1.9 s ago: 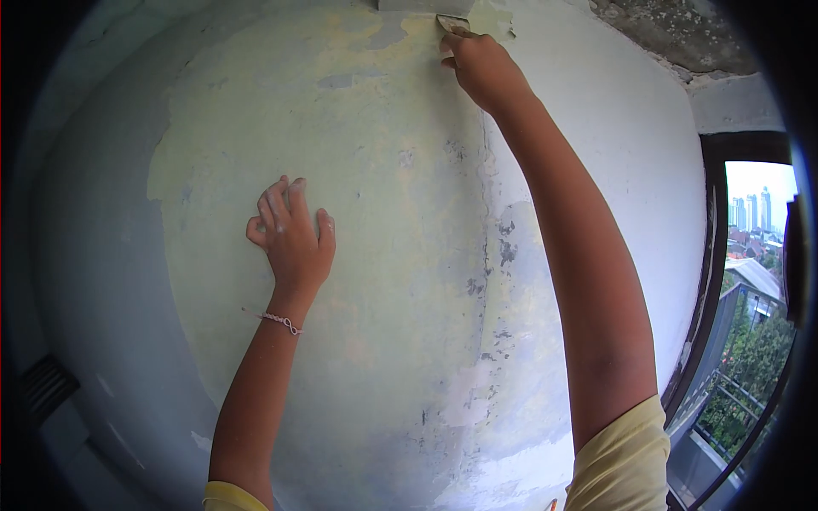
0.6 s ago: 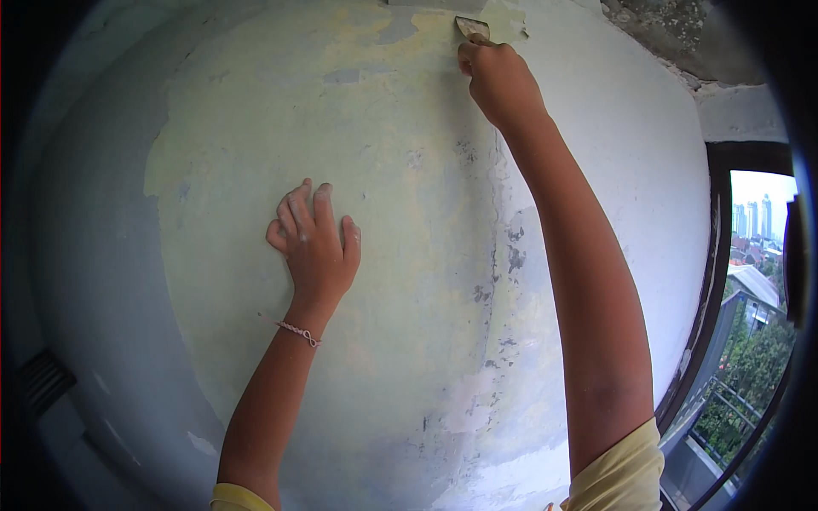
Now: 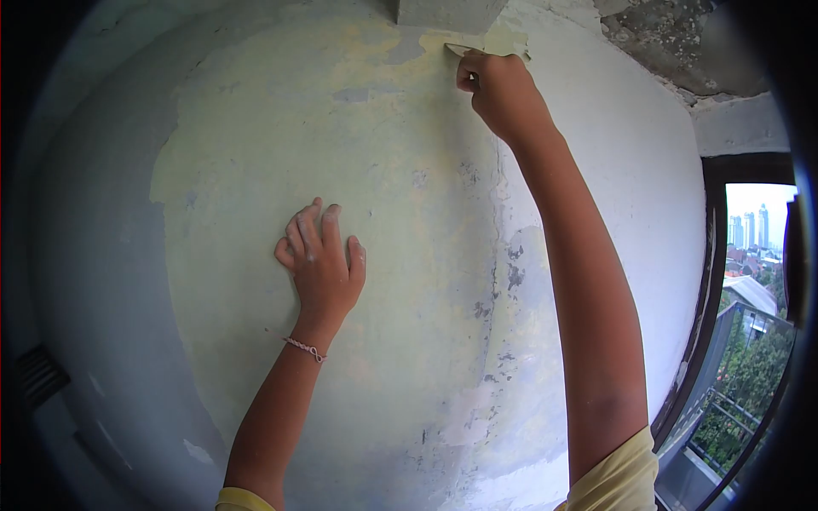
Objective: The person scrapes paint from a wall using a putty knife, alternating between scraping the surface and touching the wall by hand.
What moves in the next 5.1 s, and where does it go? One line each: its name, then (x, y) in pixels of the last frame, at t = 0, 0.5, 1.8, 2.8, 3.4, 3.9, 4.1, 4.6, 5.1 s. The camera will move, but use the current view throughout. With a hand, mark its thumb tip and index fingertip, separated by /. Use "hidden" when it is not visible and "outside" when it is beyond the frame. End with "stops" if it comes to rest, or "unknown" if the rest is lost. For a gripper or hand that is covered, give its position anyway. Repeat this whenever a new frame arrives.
metal putty knife with dark handle: (465, 55) (465, 60) (459, 55) (460, 58) (461, 62) (454, 58) (450, 56) (440, 56) (430, 55)
right hand: (482, 90)/(469, 86) (473, 92)/(460, 91) (471, 90)/(464, 93) (477, 94)/(473, 97) (485, 103)/(480, 106) (467, 94)/(462, 96) (469, 91)/(463, 95) (462, 95)/(455, 98) (454, 89)/(447, 93)

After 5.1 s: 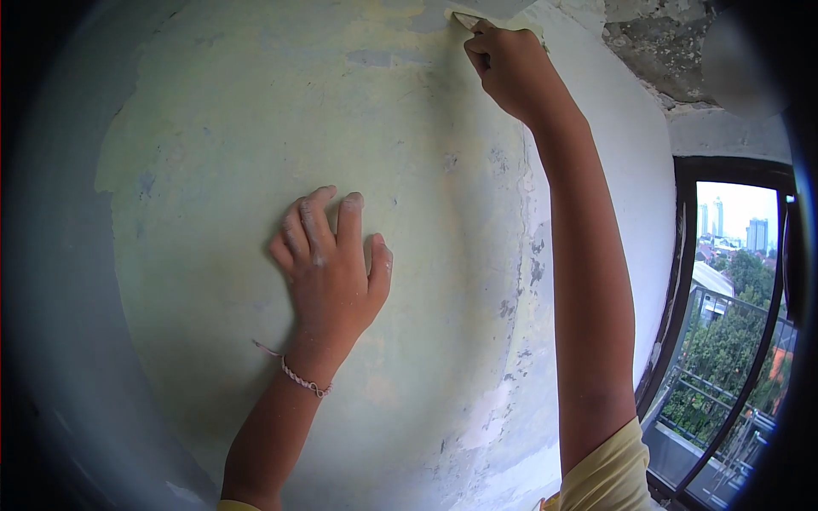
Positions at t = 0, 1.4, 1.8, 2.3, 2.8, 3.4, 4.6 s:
metal putty knife with dark handle: (476, 27) (478, 68) (477, 72) (460, 55) (462, 40) (472, 31) hidden
left hand: (369, 239)/(354, 201) (368, 237)/(358, 199) (419, 232)/(416, 198) (392, 224)/(388, 199) (362, 224)/(355, 195) (387, 206)/(381, 152) (393, 230)/(393, 169)
right hand: (495, 68)/(490, 70) (505, 126)/(507, 129) (497, 125)/(496, 132) (464, 116)/(449, 113) (470, 92)/(455, 93) (482, 86)/(460, 81) (482, 23)/(477, 21)

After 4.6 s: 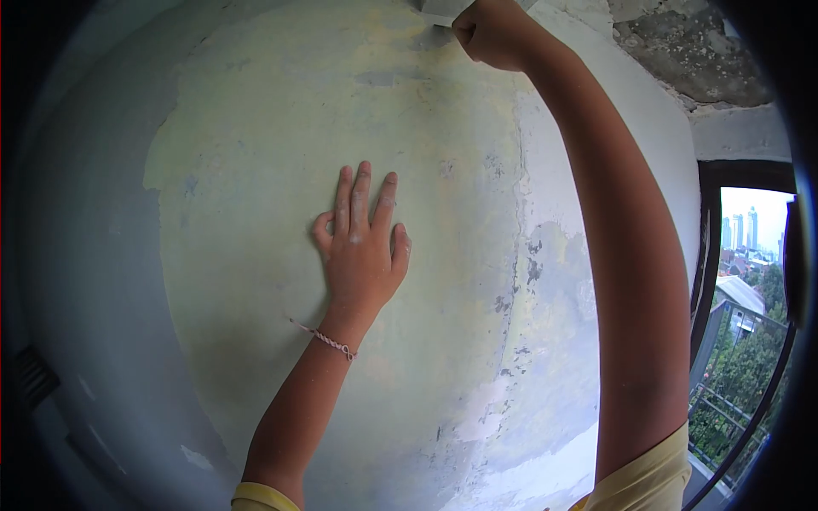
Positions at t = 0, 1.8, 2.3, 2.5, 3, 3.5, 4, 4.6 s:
metal putty knife with dark handle: hidden hidden hidden hidden (469, 16) (498, 72) (524, 142) (534, 456)

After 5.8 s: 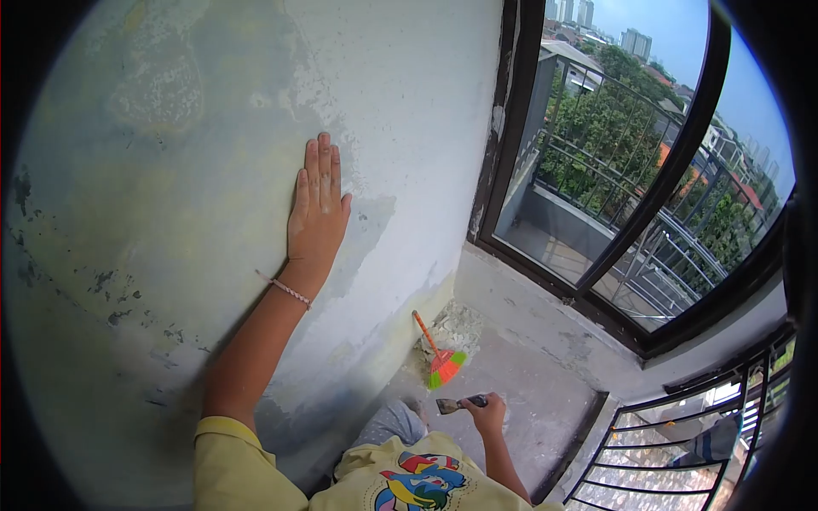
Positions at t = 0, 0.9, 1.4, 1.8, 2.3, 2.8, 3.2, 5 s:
metal putty knife with dark handle: (460, 404) (536, 350) (569, 292) (563, 278) (544, 276) (537, 284) (545, 293) hidden
right hand: (462, 402)/(477, 405) (548, 340)/(556, 345) (569, 286)/(573, 285) (562, 272)/(563, 270) (543, 269)/(543, 269) (537, 280)/(539, 278) (544, 290)/(547, 287) (516, 260)/(520, 261)

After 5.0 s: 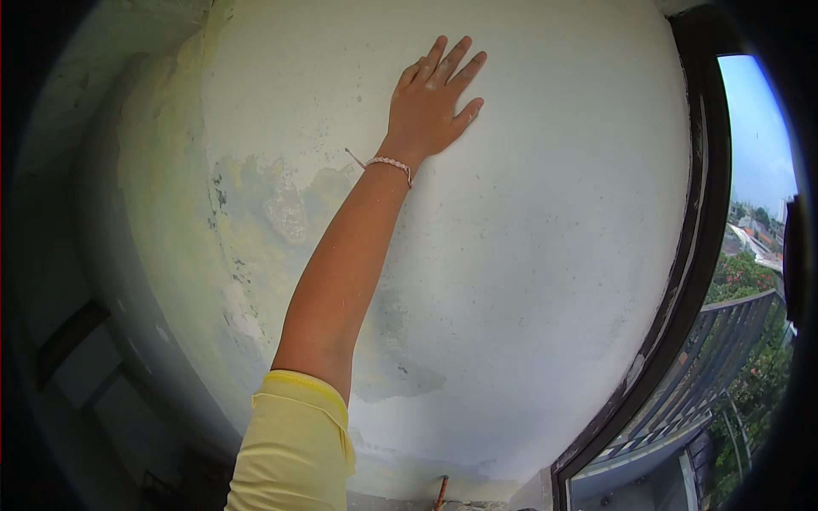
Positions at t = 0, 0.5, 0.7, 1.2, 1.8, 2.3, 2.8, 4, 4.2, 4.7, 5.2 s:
metal putty knife with dark handle: hidden (508, 510) outside (510, 492) (581, 282) (625, 186) (491, 100) (425, 76) (419, 81) (416, 67) (472, 86)
left hand: (480, 99)/(489, 59) (457, 99)/(444, 55) (464, 98)/(447, 54) (459, 106)/(450, 57) (413, 98)/(398, 56) (380, 130)/(381, 89) (306, 124)/(295, 112) unknown
right hand: outside (497, 510)/outside (495, 508)/outside (517, 485)/(524, 482) (589, 313)/(607, 319) (599, 217)/(645, 177) (482, 136)/(506, 87) (420, 97)/(441, 82) (414, 90)/(434, 75) (408, 77)/(431, 61) (481, 99)/(487, 82)

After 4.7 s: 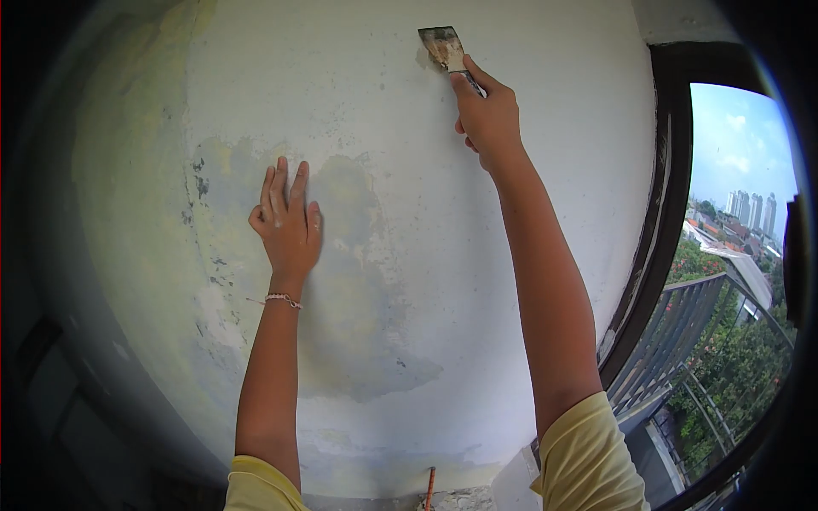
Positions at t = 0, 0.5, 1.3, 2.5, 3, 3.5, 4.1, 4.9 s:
metal putty knife with dark handle: (455, 66) (503, 93) (505, 81) (442, 93) (446, 104) (466, 96) (530, 59) (345, 53)
left hand: (305, 201)/(299, 163) (273, 292)/(268, 260) (264, 302)/(258, 273) (260, 314)/(252, 286) (266, 303)/(261, 277) (274, 287)/(274, 259) stops
right hand: (453, 74)/(464, 63) (516, 106)/(513, 91) (513, 90)/(508, 67) (445, 102)/(453, 94) (446, 114)/(460, 106) (465, 105)/(479, 103) (550, 46)/(573, 32) (341, 43)/(320, 35)

